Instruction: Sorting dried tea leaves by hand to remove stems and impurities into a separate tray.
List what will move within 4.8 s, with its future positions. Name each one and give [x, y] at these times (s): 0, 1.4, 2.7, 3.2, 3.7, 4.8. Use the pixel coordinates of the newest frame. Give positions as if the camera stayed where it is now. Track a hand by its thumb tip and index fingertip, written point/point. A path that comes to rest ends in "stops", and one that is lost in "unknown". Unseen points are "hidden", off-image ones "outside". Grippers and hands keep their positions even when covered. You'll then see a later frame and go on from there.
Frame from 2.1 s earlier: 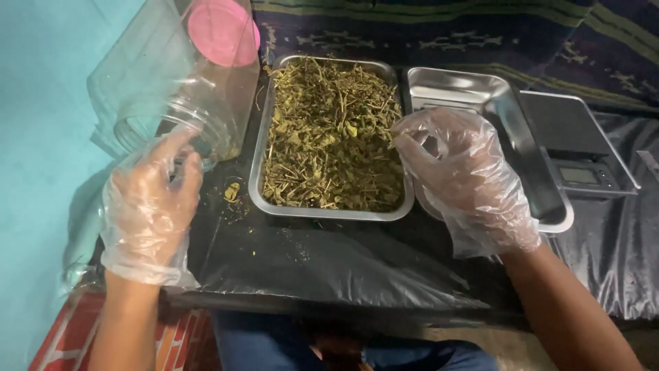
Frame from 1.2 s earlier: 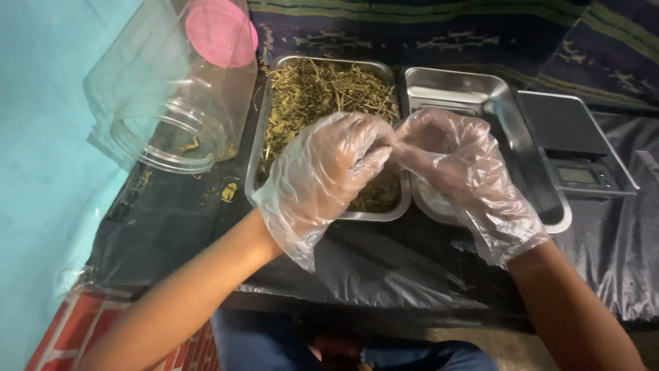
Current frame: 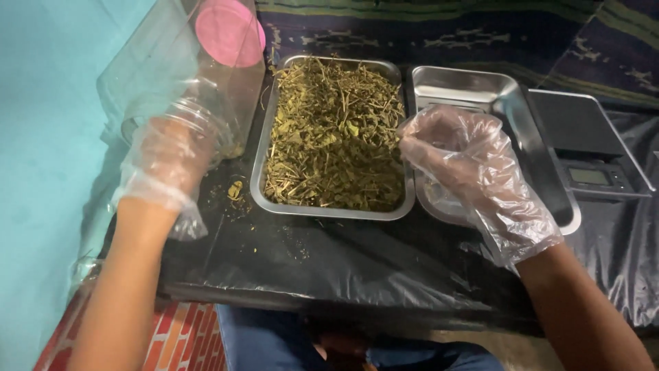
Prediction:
thin dried tea stem: [399, 134] [429, 176] hidden hidden hidden hidden
left hand: [225, 134]/[225, 134] [352, 111]/[345, 134] [363, 145]/[367, 154] [200, 166]/[197, 154] [199, 143]/[191, 132] [334, 121]/[345, 106]
right hand: [400, 143]/[406, 151] [442, 164]/[432, 157] [381, 160]/[379, 155] [386, 147]/[382, 136] [362, 176]/[365, 162] [362, 156]/[363, 159]

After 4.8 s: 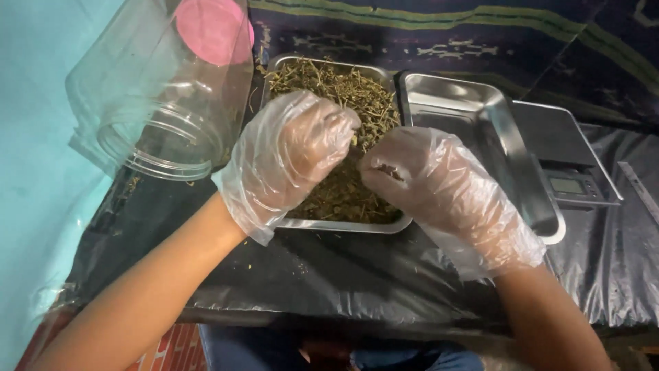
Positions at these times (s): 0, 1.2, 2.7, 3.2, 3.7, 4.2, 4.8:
dried green tea leaf: hidden hidden [356, 148] [362, 153] [180, 163] hidden hidden
left hand: [338, 129]/[351, 115] [347, 161]/[360, 137] [321, 169]/[325, 159] [361, 178]/[360, 161] [167, 164]/[169, 168] [167, 127]/[169, 134] [354, 178]/[358, 139]
right hand: [369, 167]/[369, 170] [386, 122]/[395, 141] [366, 155]/[364, 158] [365, 159]/[372, 151] [364, 167]/[361, 165] [363, 180]/[367, 184] [369, 168]/[377, 182]

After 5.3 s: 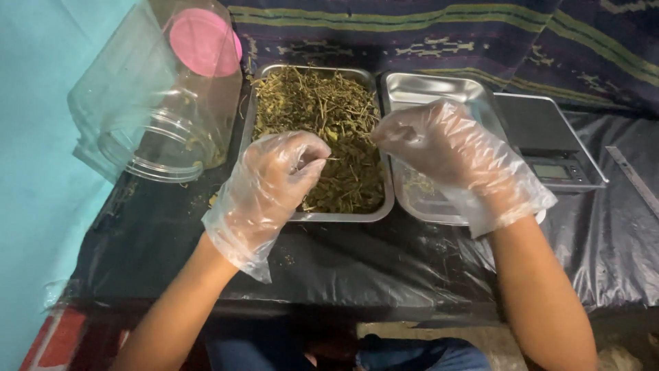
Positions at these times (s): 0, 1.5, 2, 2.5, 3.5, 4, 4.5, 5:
left hand: [320, 159]/[322, 160] [319, 115]/[321, 101] [330, 142]/[330, 117] [327, 125]/[329, 109] [336, 139]/[332, 121] [342, 144]/[351, 118] [310, 154]/[311, 138] [180, 153]/[176, 153]
right hand: [376, 141]/[376, 136] [348, 152]/[343, 149] [364, 155]/[364, 156] [348, 161]/[353, 174] [355, 140]/[355, 141] [360, 147]/[364, 139] [365, 140]/[371, 136] [355, 151]/[353, 145]

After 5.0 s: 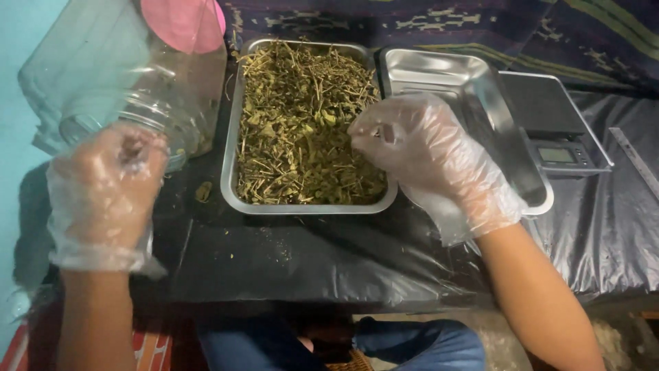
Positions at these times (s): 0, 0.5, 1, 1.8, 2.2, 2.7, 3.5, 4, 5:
thin dried tea stem: hidden hidden hidden hidden hidden hidden [348, 149] [386, 122] hidden
left hand: [157, 140]/[152, 140] [194, 157]/[190, 163] [346, 143]/[349, 111] [320, 125]/[330, 106] [282, 138]/[281, 135] [149, 133]/[152, 139] [325, 160]/[320, 122] [330, 124]/[327, 107] [316, 113]/[316, 113]
right hand: [355, 137]/[353, 130] [342, 145]/[342, 140] [361, 137]/[355, 126] [351, 144]/[345, 134] [343, 180]/[336, 170] [344, 160]/[344, 156] [348, 151]/[350, 146] [406, 117]/[393, 121] [347, 155]/[340, 154]

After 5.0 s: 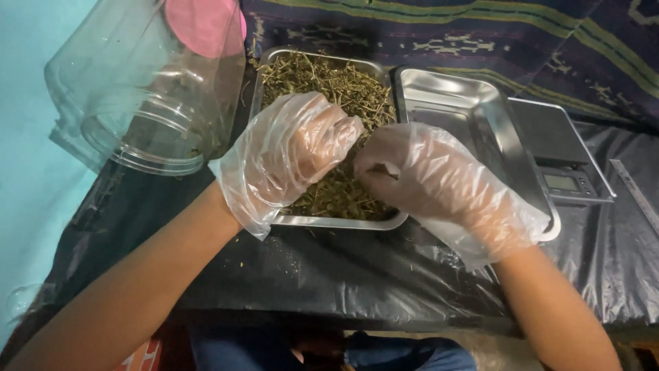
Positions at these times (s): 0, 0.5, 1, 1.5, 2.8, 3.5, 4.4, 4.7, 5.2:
dried green tea leaf: hidden hidden hidden hidden hidden hidden [374, 166] [204, 159] hidden
left hand: [339, 128]/[340, 127] [340, 135]/[344, 125] [352, 148]/[353, 132] [366, 140]/[363, 134] [348, 130]/[360, 135] [353, 134]/[357, 140] [354, 155]/[358, 162] [189, 157]/[185, 161] [179, 131]/[167, 201]
right hand: [367, 171]/[360, 169] [384, 161]/[382, 150] [379, 157]/[379, 150] [461, 186]/[425, 142] [396, 139]/[397, 141] [366, 185]/[352, 173] [413, 126]/[430, 126] [406, 130]/[417, 129] [404, 139]/[410, 137]

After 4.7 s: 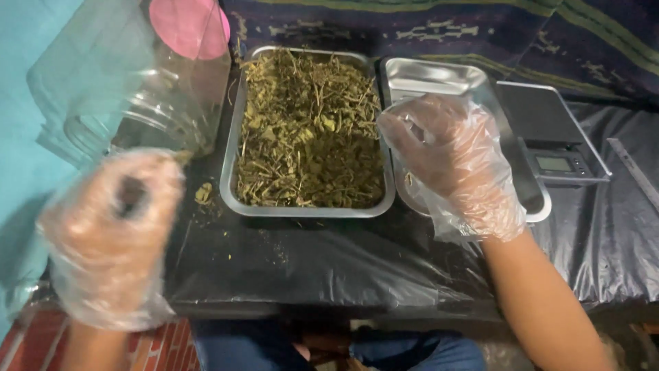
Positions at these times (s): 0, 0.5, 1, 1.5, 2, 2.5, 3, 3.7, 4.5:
left hand: [167, 155]/[163, 159] [160, 132]/[153, 201] [311, 87]/[308, 97] [303, 108]/[306, 116] [326, 127]/[330, 130] [339, 124]/[335, 109] [211, 176]/[211, 185] [146, 171]/[156, 171] [330, 134]/[335, 99]
right hand: [382, 117]/[394, 116] [379, 126]/[386, 124] [339, 160]/[333, 149] [325, 172]/[316, 146] [346, 133]/[343, 124] [354, 128]/[359, 127] [377, 94]/[380, 109] [345, 130]/[337, 111] [344, 127]/[342, 119]

